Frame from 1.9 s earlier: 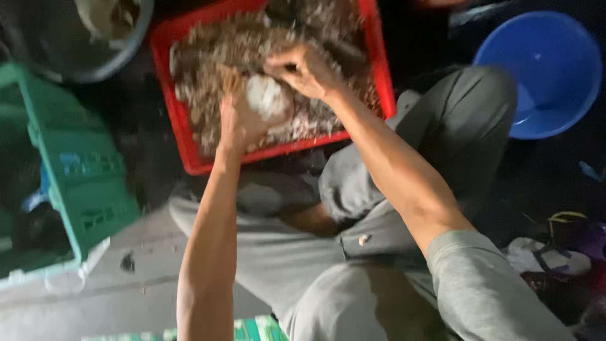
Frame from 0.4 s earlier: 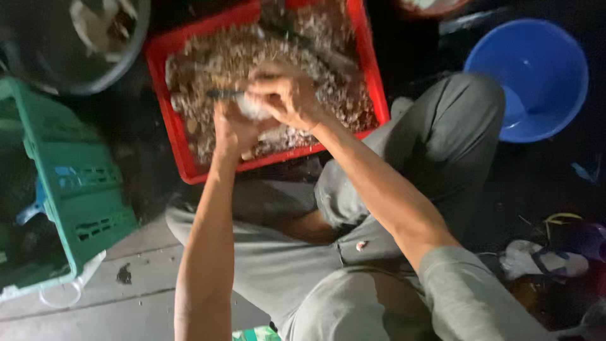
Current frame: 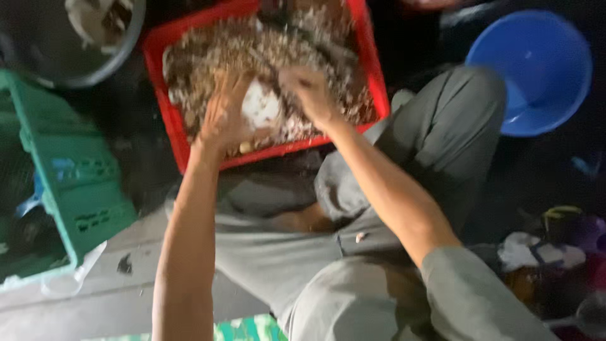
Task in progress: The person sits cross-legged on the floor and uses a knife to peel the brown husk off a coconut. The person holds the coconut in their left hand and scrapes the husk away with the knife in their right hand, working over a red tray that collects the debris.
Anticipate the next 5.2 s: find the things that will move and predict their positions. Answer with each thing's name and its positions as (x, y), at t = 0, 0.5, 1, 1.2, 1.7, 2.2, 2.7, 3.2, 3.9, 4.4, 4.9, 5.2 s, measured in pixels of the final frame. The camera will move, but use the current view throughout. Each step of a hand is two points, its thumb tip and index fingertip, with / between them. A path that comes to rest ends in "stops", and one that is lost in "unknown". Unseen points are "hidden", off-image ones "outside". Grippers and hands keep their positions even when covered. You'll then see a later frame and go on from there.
white peeled coconut: (259, 105) (250, 104) (258, 108) (254, 107) (245, 99) (253, 102) (251, 96) (244, 100) (256, 99) (252, 99) (251, 97) (255, 103)
small dark-bladed knife: (284, 75) (242, 89) (258, 83) (249, 91) (240, 97) (262, 81) (258, 77) (239, 79) (284, 75) (283, 49) (248, 69) (266, 74)
left hand: (272, 131)/(255, 70) (279, 106)/(237, 76) (278, 123)/(237, 77) (280, 120)/(250, 83) (275, 109)/(237, 76) (280, 114)/(226, 69) (231, 88)/(246, 75) (269, 107)/(247, 81) (278, 116)/(235, 75) (275, 108)/(232, 70) (274, 102)/(240, 72) (276, 103)/(227, 72)
right hand: (283, 81)/(280, 82) (249, 95)/(247, 91) (255, 81)/(256, 84) (256, 89)/(258, 86) (256, 96)/(253, 89) (261, 90)/(261, 89) (268, 84)/(262, 75) (254, 88)/(251, 84) (280, 76)/(276, 71) (287, 68)/(282, 66) (251, 84)/(251, 78) (255, 79)/(251, 73)

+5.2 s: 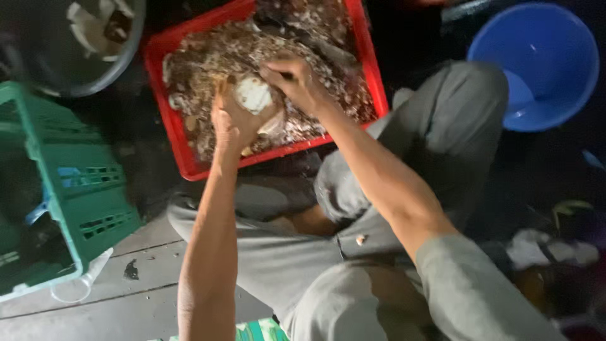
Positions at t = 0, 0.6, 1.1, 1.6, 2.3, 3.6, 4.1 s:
white peeled coconut: (255, 98) (249, 92) (249, 99) (255, 92) (254, 96) (259, 89) (265, 86)
small dark-bladed knife: (265, 68) (235, 73) (262, 72) (275, 57) (231, 86) (249, 63) (255, 56)
left hand: (276, 98)/(226, 67) (276, 96)/(236, 64) (272, 107)/(226, 69) (277, 106)/(227, 71) (273, 91)/(244, 74) (280, 101)/(226, 69) (280, 96)/(231, 66)
right hand: (254, 73)/(251, 68) (243, 81)/(240, 74) (276, 73)/(273, 70) (277, 69)/(272, 71) (250, 73)/(252, 74) (259, 71)/(259, 65) (253, 74)/(254, 75)

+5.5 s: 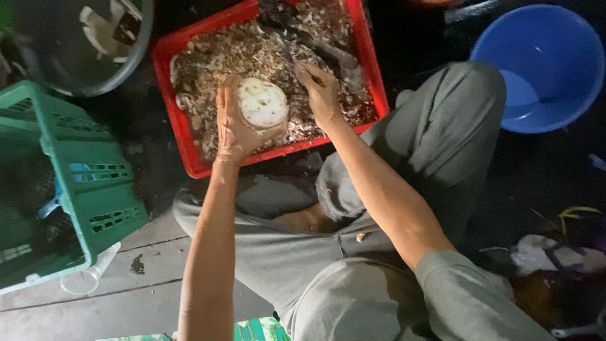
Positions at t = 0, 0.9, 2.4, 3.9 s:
small dark-bladed knife: (292, 60) (238, 115) (294, 73) (283, 63)
left hand: (283, 126)/(236, 77) (273, 106)/(246, 87) (287, 116)/(246, 86) (271, 109)/(232, 91)
right hand: (298, 72)/(295, 65) (256, 106)/(257, 106) (300, 75)/(295, 72) (293, 75)/(301, 78)

